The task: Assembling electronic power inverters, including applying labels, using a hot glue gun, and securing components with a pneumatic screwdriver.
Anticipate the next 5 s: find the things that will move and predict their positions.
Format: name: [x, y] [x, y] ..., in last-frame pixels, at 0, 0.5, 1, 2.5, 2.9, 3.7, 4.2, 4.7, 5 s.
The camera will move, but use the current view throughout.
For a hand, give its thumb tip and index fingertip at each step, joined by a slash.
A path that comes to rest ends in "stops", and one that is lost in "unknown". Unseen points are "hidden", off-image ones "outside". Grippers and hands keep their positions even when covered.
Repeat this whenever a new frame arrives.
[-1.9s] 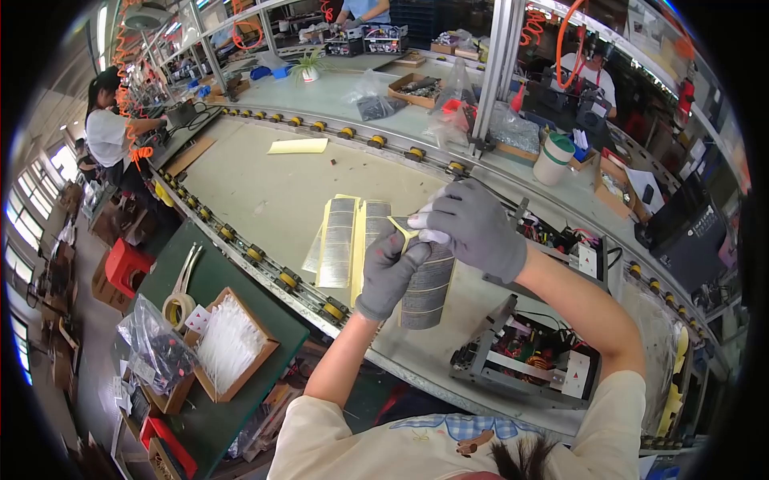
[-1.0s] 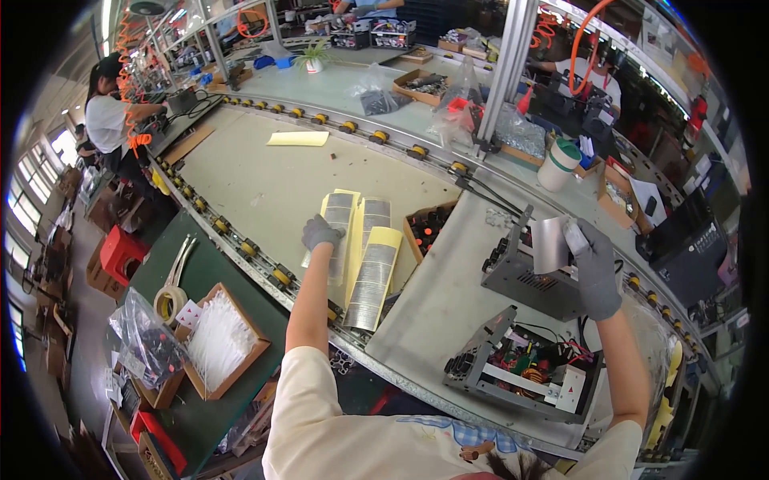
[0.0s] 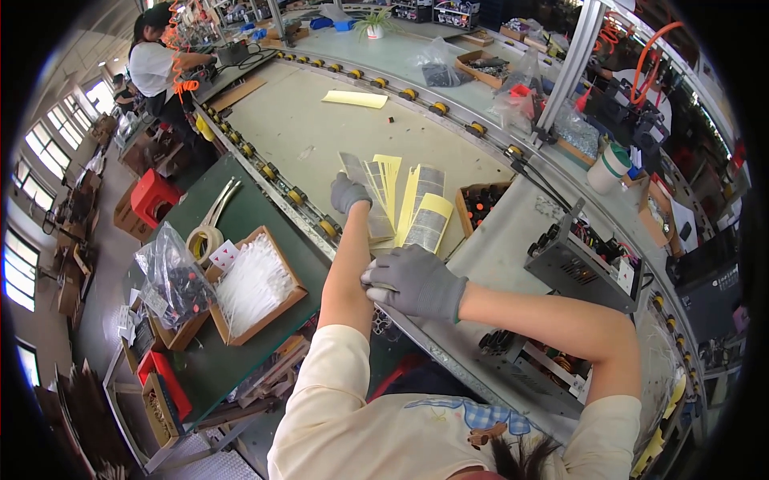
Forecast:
yellow-backed sheet of silver labels: [370, 197] [376, 152] [544, 210] [561, 229] [567, 234] [563, 244] [569, 248] [570, 252] [572, 245]
silver rating label: [388, 267] [359, 303] [381, 336] [398, 334] [402, 334] stops
left hand: [354, 184]/[349, 183] [367, 132]/[362, 128] [493, 166]/[497, 131] [539, 183]/[543, 172] [544, 195]/[549, 183] [540, 197]/[544, 185] [538, 188]/[540, 181] [540, 195]/[548, 184] [540, 193]/[550, 182]
right hand: [374, 295]/[371, 281] [425, 204]/[427, 190] [505, 143]/[506, 118] [550, 163]/[552, 160] [551, 165]/[554, 164] [548, 167]/[547, 165] [552, 175]/[561, 172] [559, 166]/[560, 166] [563, 186]/[565, 174]

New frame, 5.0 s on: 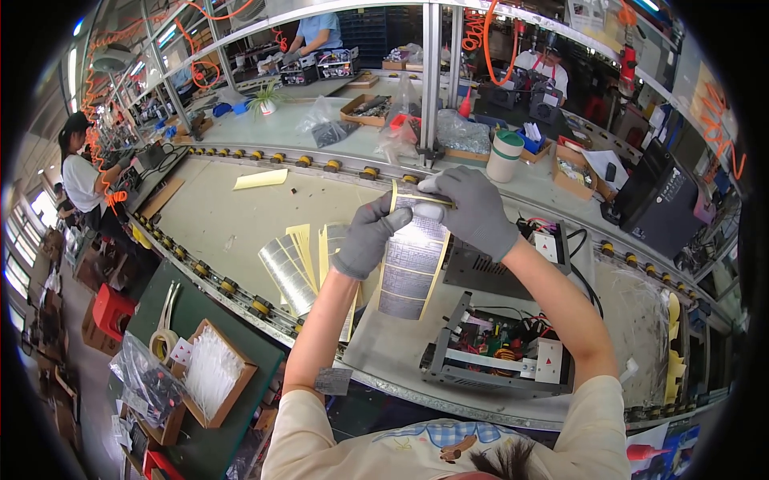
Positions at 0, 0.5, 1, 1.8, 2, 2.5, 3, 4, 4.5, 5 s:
yellow-backed sheet of silver labels: [412, 256] [414, 265] [406, 270] [406, 284] [404, 293] [424, 286] [430, 271] [426, 284] [413, 307] [382, 261]
silver rating label: hidden hidden hidden [433, 228] [434, 226] [437, 220] [439, 214] [442, 220] [440, 237] [452, 223]
left hand: [407, 216]/[416, 201] [411, 219]/[419, 205] [407, 227]/[414, 217] [430, 254]/[432, 241] [436, 264]/[433, 252] [435, 234]/[434, 235] [434, 224]/[433, 226] [431, 215]/[449, 215] [441, 226]/[436, 226] [360, 190]/[326, 167]
right hand: [426, 200]/[428, 188] [428, 193]/[435, 191] [429, 203]/[433, 204] [460, 222]/[460, 217] [459, 215]/[459, 212] [454, 224]/[445, 207] [449, 234]/[447, 212] [462, 263]/[462, 232] [448, 282]/[449, 261] [475, 241]/[465, 222]

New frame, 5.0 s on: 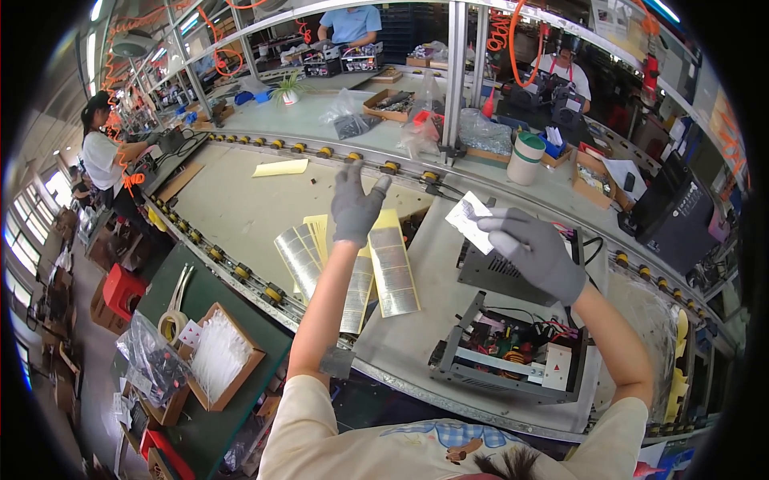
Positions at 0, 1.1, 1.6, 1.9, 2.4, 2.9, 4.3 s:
silver rating label: [336, 361] [382, 354] [389, 367] [397, 375] [394, 379] [395, 383] [408, 372]
silver rating label: [472, 221] [546, 231] [551, 248] [569, 263] [554, 263] [547, 269] [546, 279]
left hand: [380, 182]/[347, 157] [513, 200]/[519, 204] [543, 254]/[548, 242] [551, 255]/[555, 245] [544, 263]/[545, 254] [542, 274]/[546, 262] [529, 284]/[541, 294]
right hand: [494, 241]/[485, 220] [556, 230]/[563, 214] [561, 251]/[570, 236] [583, 245]/[597, 220] [575, 271]/[576, 251] [559, 274]/[563, 269] [564, 310]/[546, 304]

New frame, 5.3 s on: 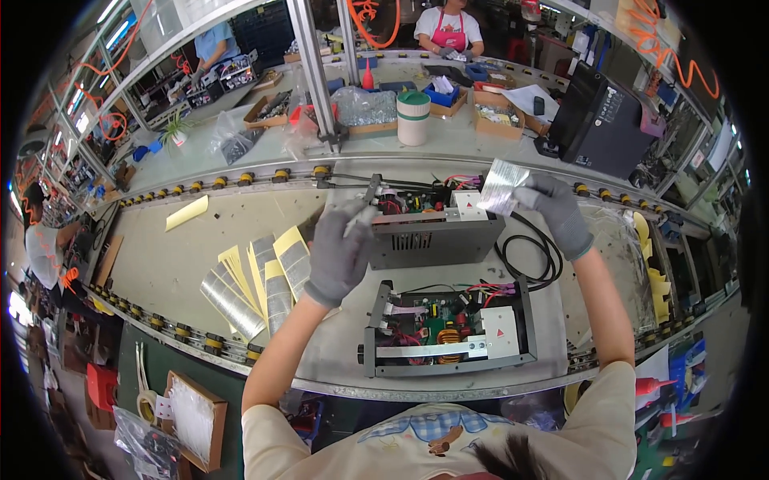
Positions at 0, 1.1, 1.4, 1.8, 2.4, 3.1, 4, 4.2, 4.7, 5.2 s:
silver rating label: [288, 398] [304, 299] [306, 293] [307, 293] [307, 294] [307, 294] [302, 344] [301, 350] [308, 370] [322, 398]
silver rating label: [502, 187] [432, 191] [440, 180] [442, 178] [442, 178] [442, 178] [442, 221] stops
gray open-top power inverter: [433, 228] [422, 193] [422, 189] [423, 190] [424, 193] [425, 194] [433, 208] stops
left hand: [376, 236]/[373, 209] [412, 163]/[388, 168] [414, 156]/[391, 164] [415, 156]/[396, 161] [412, 156]/[399, 159] [413, 157]/[398, 159] [414, 205]/[397, 193] [396, 160]/[389, 164] [370, 81]/[402, 97] [215, 64]/[263, 60]
right hand: [526, 191]/[521, 191] [447, 194]/[452, 192] [454, 182]/[458, 187] [455, 179]/[458, 183] [455, 178]/[460, 181] [454, 179]/[459, 180] [469, 250]/[469, 248] [446, 232]/[441, 231] [452, 230]/[450, 223] [380, 406]/[374, 383]

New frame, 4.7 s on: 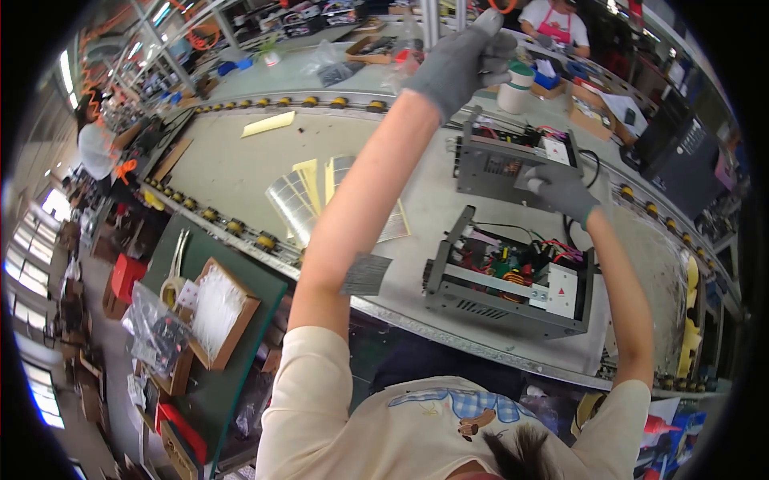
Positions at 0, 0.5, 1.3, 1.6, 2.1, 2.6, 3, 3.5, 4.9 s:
silver rating label: [365, 275] [373, 302] [445, 352] [499, 355] [509, 327] stops
left hand: [492, 21]/[513, 44] outside [342, 30]/[381, 32] [384, 220]/[396, 215] [390, 277]/[398, 275] [398, 298]/[404, 292] [452, 351]/[452, 337] [476, 368]/[475, 353] [476, 359]/[477, 348]
right hand: [531, 185]/[529, 180] [427, 331]/[426, 308] [461, 363]/[466, 354] [510, 355]/[519, 352] [521, 337]/[528, 336] stops

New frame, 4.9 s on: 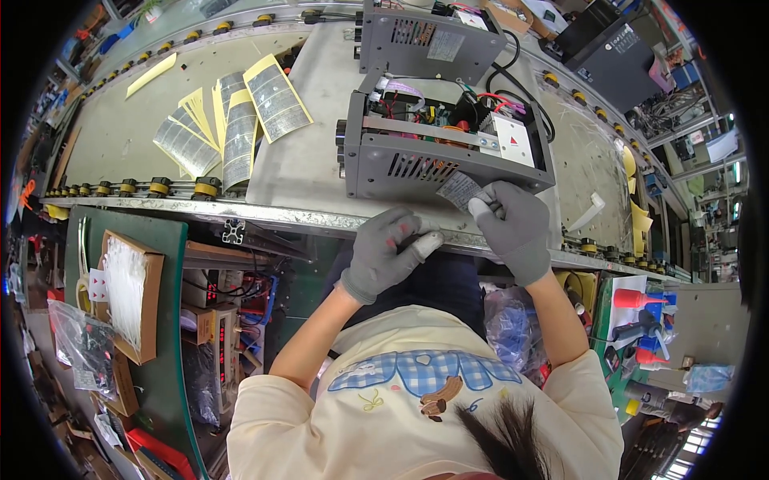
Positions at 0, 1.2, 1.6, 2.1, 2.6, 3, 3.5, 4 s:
blue hot glue gun: [634, 329] [634, 329] [634, 329] [634, 329] [627, 342] [669, 376] [690, 243] [633, 156]
left hand: [433, 242]/[429, 230] [446, 203]/[455, 188] [492, 218]/[496, 204] [429, 82]/[450, 56] [412, 103]/[412, 96] [409, 108]/[391, 108] [395, 120]/[404, 115] [392, 126]/[398, 119]
right hand: [479, 204]/[486, 202] [522, 218]/[521, 206] [564, 182]/[559, 175] [596, 229]/[598, 235] [628, 337]/[627, 339] [660, 373]/[657, 365] [680, 260]/[680, 247] [638, 178]/[626, 158]

